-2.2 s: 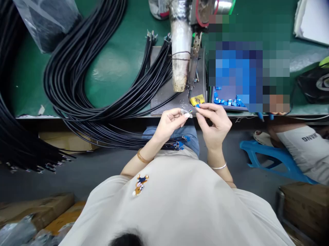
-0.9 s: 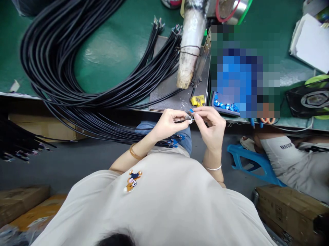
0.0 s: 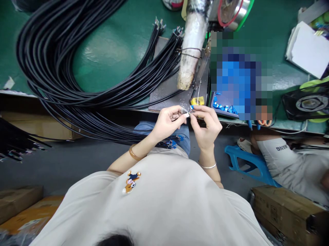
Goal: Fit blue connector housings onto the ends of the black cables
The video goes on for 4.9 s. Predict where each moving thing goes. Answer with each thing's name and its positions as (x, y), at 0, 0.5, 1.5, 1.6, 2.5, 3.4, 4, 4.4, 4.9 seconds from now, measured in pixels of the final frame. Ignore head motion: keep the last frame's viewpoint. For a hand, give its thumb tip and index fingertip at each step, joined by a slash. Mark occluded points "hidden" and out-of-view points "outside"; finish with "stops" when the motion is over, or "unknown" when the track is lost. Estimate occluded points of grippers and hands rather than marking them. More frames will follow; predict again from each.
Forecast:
black cable with stripped end: (183, 112) (183, 107) (184, 105) (185, 104) (186, 99) (185, 99) (185, 99) (185, 99) (185, 102)
blue connector housing: (192, 107) (200, 108) (193, 106) (192, 105) (193, 101) (194, 101) (194, 100) (194, 101) (193, 104)
left hand: (192, 116)/(186, 118) (193, 112)/(187, 112) (190, 108)/(185, 112) (189, 106)/(184, 113) (193, 101)/(188, 107) (191, 104)/(188, 107) (189, 104)/(188, 106) (189, 105)/(187, 108) (188, 107)/(186, 110)
right hand: (192, 116)/(191, 115) (202, 114)/(200, 112) (197, 113)/(196, 113) (195, 113)/(195, 114) stops

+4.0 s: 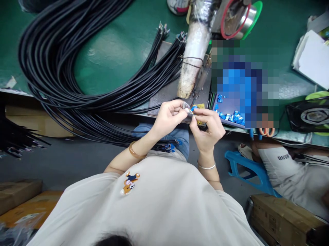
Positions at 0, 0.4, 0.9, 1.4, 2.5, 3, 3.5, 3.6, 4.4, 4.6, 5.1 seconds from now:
black cable with stripped end: (185, 107) (185, 107) (185, 109) (182, 116) (181, 115) (184, 110) (185, 107) (185, 107) (184, 114) (182, 120) (179, 134)
blue connector housing: (194, 109) (194, 110) (193, 112) (192, 120) (192, 119) (190, 113) (193, 111) (193, 111) (191, 118) (192, 122) (191, 141)
left hand: (189, 112)/(187, 115) (189, 113)/(186, 116) (188, 115)/(185, 118) (190, 121)/(185, 121) (187, 120)/(183, 120) (189, 114)/(187, 117) (189, 111)/(185, 115) (190, 112)/(184, 116) (189, 120)/(184, 122) (191, 126)/(183, 127) (187, 142)/(183, 140)
right hand: (193, 118)/(193, 121) (194, 118)/(194, 120) (193, 119)/(194, 122) (194, 119)/(195, 122) (198, 119)/(198, 120) (193, 116)/(193, 119) (193, 115)/(193, 117) (193, 115)/(193, 117) (195, 119)/(194, 120) (196, 124)/(195, 126) (209, 141)/(204, 136)

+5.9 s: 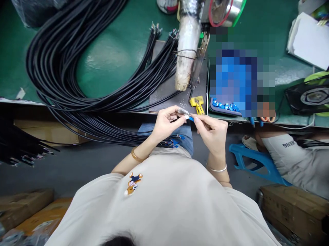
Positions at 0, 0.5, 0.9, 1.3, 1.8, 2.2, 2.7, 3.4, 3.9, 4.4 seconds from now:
black cable with stripped end: (183, 114) (183, 119) (180, 110) (179, 104) (180, 101) stops
blue connector housing: (191, 118) (195, 120) (191, 109) (189, 107) (189, 103) (192, 101) stops
left hand: (190, 120)/(187, 116) (190, 122)/(191, 122) (188, 113)/(185, 113) (190, 109)/(182, 108) (190, 105)/(181, 105) (188, 106)/(184, 105) stops
right hand: (195, 119)/(190, 116) (197, 114)/(196, 125) (216, 109)/(217, 102) (192, 115)/(190, 115) (192, 110)/(192, 112) (193, 109)/(192, 110) stops

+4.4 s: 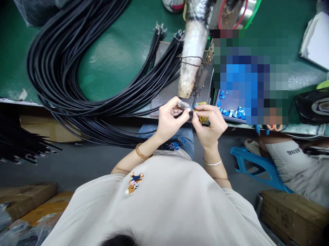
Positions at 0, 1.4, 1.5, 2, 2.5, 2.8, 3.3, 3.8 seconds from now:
black cable with stripped end: (184, 106) (183, 121) (183, 121) (182, 118) (185, 116) (184, 114) (185, 109) (187, 107)
blue connector housing: (194, 107) (195, 122) (192, 122) (194, 121) (193, 119) (193, 117) (194, 111) (195, 109)
left hand: (190, 111)/(186, 111) (191, 125)/(187, 126) (190, 124)/(188, 126) (192, 123)/(187, 125) (193, 121)/(190, 123) (195, 118)/(187, 122) (197, 112)/(189, 117) (197, 110)/(189, 114)
right hand: (194, 114)/(194, 116) (198, 121)/(198, 116) (192, 123)/(193, 122) (196, 118)/(197, 119) (197, 117)/(195, 121) (211, 117)/(213, 112) (196, 118)/(196, 120) (196, 117)/(196, 119)

